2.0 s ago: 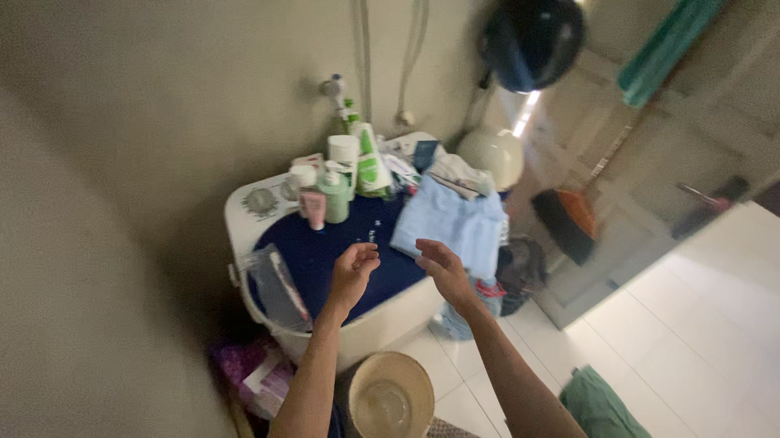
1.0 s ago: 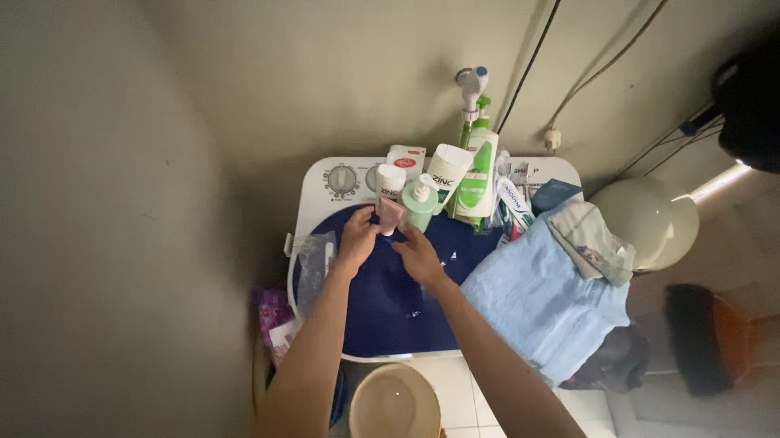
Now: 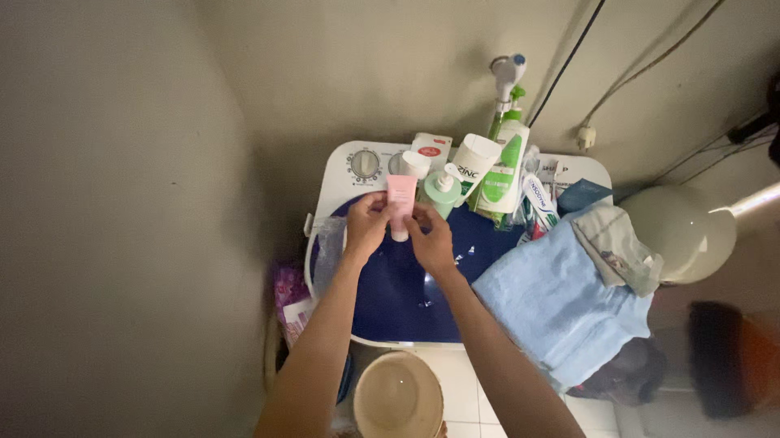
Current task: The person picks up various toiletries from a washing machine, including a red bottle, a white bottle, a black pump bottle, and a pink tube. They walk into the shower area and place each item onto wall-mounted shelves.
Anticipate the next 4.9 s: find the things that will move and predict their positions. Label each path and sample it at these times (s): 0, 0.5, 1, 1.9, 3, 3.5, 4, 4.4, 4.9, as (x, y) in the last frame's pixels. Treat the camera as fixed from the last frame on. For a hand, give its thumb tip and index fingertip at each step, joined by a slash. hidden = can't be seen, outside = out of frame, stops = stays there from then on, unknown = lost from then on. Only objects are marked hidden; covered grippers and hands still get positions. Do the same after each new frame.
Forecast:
pink tube with white cap: (400, 206) (394, 212) (398, 222) (349, 255) outside outside outside outside outside
left hand: (397, 206)/(393, 199) (389, 210)/(385, 206) (393, 220)/(390, 215) (337, 260)/(338, 250) outside outside outside outside outside
right hand: (407, 217)/(411, 205) (401, 227)/(401, 212) (405, 235)/(404, 225) (352, 272)/(352, 261) outside outside outside outside outside

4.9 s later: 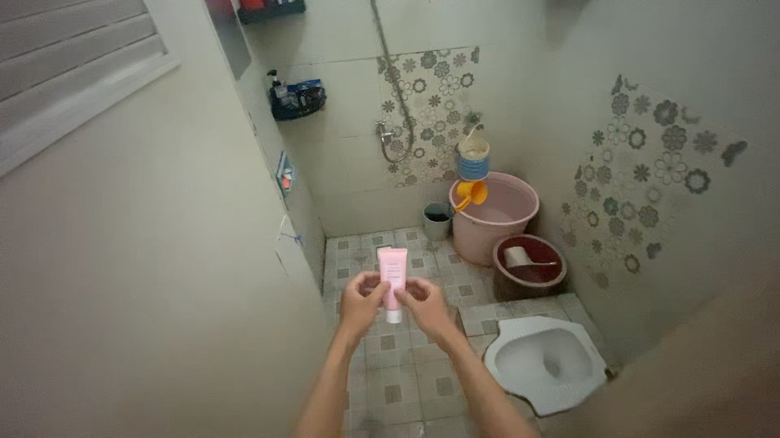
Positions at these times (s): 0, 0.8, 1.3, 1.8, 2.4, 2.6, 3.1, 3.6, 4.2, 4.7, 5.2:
pink tube with white cap: (392, 282) (373, 208) (376, 184) (390, 146) (381, 128) (371, 120) (339, 107) (310, 87) (295, 91) (289, 96) (286, 97)
left hand: (387, 281)/(385, 276) (364, 202)/(364, 200) (369, 179)/(368, 180) (386, 138)/(385, 139) (378, 121)/(376, 122) (368, 112)/(366, 112) (335, 102)/(333, 102) (311, 85)/(306, 82) (311, 93)/(296, 84) (310, 98)/(293, 88) (308, 97)/(288, 91)
right hand: (398, 290)/(400, 282) (373, 208)/(373, 206) (375, 179)/(375, 180) (394, 142)/(392, 143) (386, 121)/(385, 122) (374, 114)/(373, 115) (342, 98)/(342, 98) (313, 79)/(314, 80) (300, 83)/(302, 83) (294, 84)/(294, 83) (292, 85)/(288, 81)

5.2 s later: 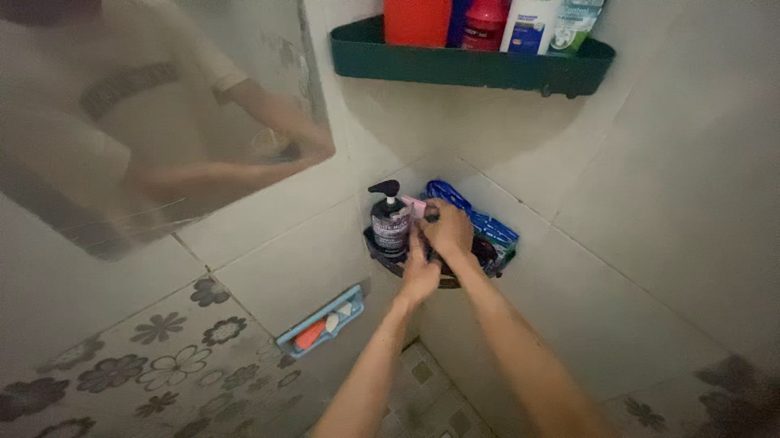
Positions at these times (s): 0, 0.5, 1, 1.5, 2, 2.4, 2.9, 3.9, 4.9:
left hand: (436, 260)/(412, 219) (429, 253)/(415, 217) (418, 255)/(412, 235) (402, 269)/(404, 252) (390, 301)/(399, 288) (448, 365)/(461, 352) outside unknown
right hand: (421, 220)/(426, 204) (423, 218)/(427, 203) (434, 234)/(442, 216) (445, 255)/(452, 240) (475, 332)/(481, 316) outside/(540, 420) outside unknown

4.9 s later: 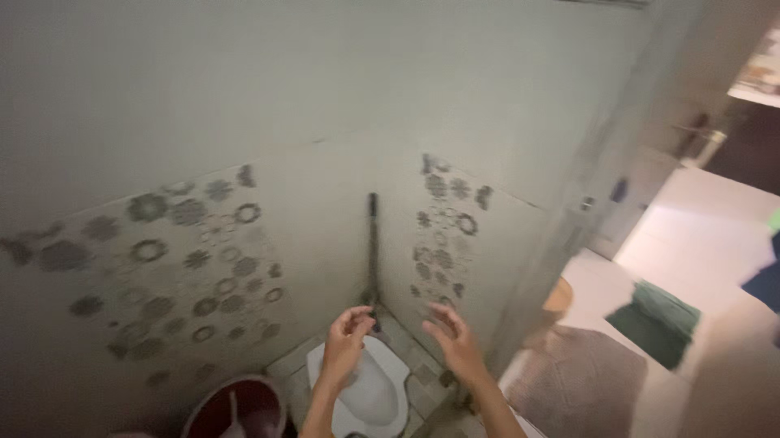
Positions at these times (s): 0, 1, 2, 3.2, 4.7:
left hand: (367, 319)/(369, 311) (630, 303)/(631, 299) (673, 241)/(676, 237) (642, 175)/(638, 173) (581, 141)/(574, 141)
right hand: (426, 321)/(429, 307) (674, 320)/(678, 312) (708, 258)/(714, 254) (678, 176)/(673, 171) (588, 140)/(581, 138)

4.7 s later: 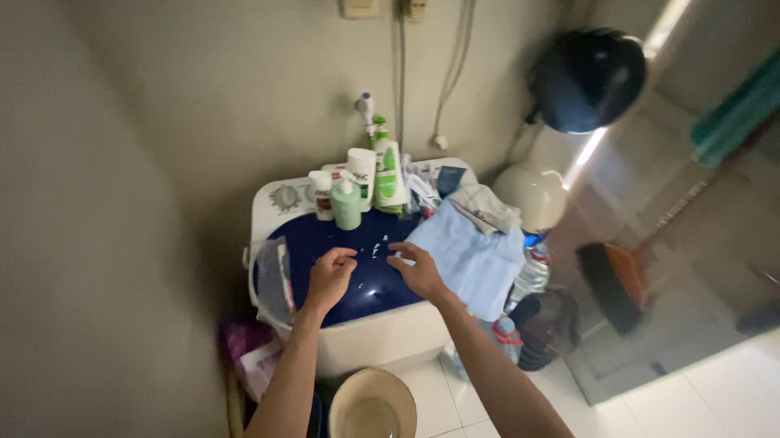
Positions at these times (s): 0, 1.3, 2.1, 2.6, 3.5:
white and red Zinc shampoo bottle: (322, 196) (322, 196) (319, 194) (307, 193) (325, 226)
left hand: (353, 261)/(353, 253) (311, 197)/(310, 192) (323, 195)/(317, 187) (309, 190)/(301, 182) (319, 218)/(309, 208)
right hand: (389, 260)/(391, 247) (325, 187)/(320, 173) (317, 192)/(315, 177) (299, 179)/(291, 157) (332, 207)/(326, 205)

